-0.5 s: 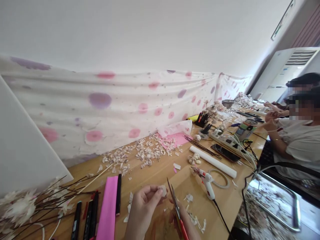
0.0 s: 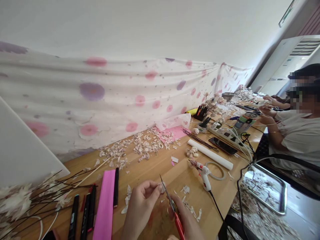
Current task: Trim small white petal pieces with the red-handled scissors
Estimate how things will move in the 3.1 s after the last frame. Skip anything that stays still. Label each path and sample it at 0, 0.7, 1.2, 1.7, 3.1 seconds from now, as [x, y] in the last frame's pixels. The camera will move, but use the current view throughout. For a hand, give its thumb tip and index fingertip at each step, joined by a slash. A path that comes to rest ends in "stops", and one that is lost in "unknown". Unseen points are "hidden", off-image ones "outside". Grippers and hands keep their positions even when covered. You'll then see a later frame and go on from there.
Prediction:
red and yellow handled scissors: [174, 211] [181, 216] [190, 223] [195, 203] [188, 218]
small white petal piece: [162, 189] [166, 194] [169, 202] [177, 204] [177, 186]
left hand: [163, 185]/[164, 190] [166, 191]/[167, 196] [174, 199]/[171, 204] [178, 201]/[181, 207] [178, 189]/[175, 188]
right hand: outside/[164, 197] outside/[174, 215] outside/[181, 220] [179, 205]/[181, 195] outside/[173, 208]

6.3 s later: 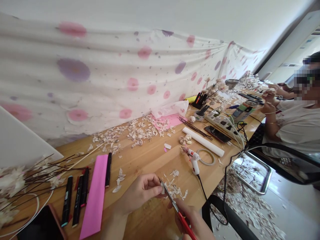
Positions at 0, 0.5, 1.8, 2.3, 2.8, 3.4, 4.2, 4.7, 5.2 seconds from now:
red and yellow handled scissors: [178, 211] [183, 199] [180, 183] [169, 195] [169, 197] [169, 196] [172, 199] [174, 203] [174, 201]
small white petal piece: [162, 189] [163, 188] [169, 190] [154, 169] [157, 172] [159, 173] [160, 174] [160, 178] [161, 178]
left hand: [167, 188]/[162, 191] [166, 186]/[164, 191] [173, 189]/[173, 190] [155, 169]/[155, 169] [158, 172]/[157, 173] [161, 173]/[159, 174] [162, 174]/[161, 175] [162, 175]/[159, 179] [163, 177]/[160, 178]
right hand: [186, 237]/[167, 215] [174, 214]/[170, 202] [171, 190]/[167, 181] [166, 202]/[156, 181] [171, 223]/[157, 176] [168, 220]/[157, 178] [171, 221]/[159, 190] [176, 228]/[160, 188] [173, 223]/[162, 195]

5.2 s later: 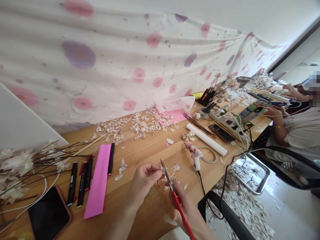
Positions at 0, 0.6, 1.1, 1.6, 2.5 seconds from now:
red and yellow handled scissors: [174, 193] [184, 192] [194, 194] [180, 187] [181, 203]
small white petal piece: [163, 171] [162, 170] [145, 169] [159, 187] [163, 194]
left hand: [165, 170]/[162, 171] [165, 168]/[161, 171] [145, 171]/[145, 169] [160, 186]/[159, 189] [165, 193]/[168, 193]
right hand: [174, 214]/[162, 187] [186, 202]/[172, 190] [212, 196]/[177, 191] [170, 190]/[165, 179] [176, 234]/[166, 192]

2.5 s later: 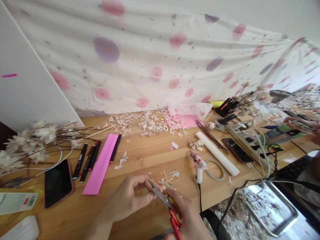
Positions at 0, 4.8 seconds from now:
left hand: [155, 194]/[159, 195] [153, 126]/[160, 123]

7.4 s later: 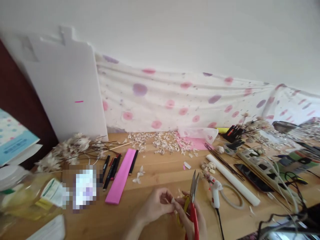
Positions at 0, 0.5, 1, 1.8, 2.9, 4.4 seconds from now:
red and yellow handled scissors: [192, 203] [177, 210] [183, 217] [204, 230] [209, 230] [207, 227]
ragged white petal piece: [174, 203] [159, 212] [165, 217] [186, 235] [192, 230] [184, 223]
left hand: [181, 209]/[173, 203] [163, 225]/[158, 212] [171, 223]/[165, 217] [186, 229]/[186, 233] [194, 234]/[192, 231] [180, 218]/[180, 217]
right hand: [177, 202]/[181, 194] [161, 209]/[166, 197] [169, 213]/[171, 202] [190, 227]/[188, 214] [192, 225]/[198, 210] [190, 224]/[195, 206]

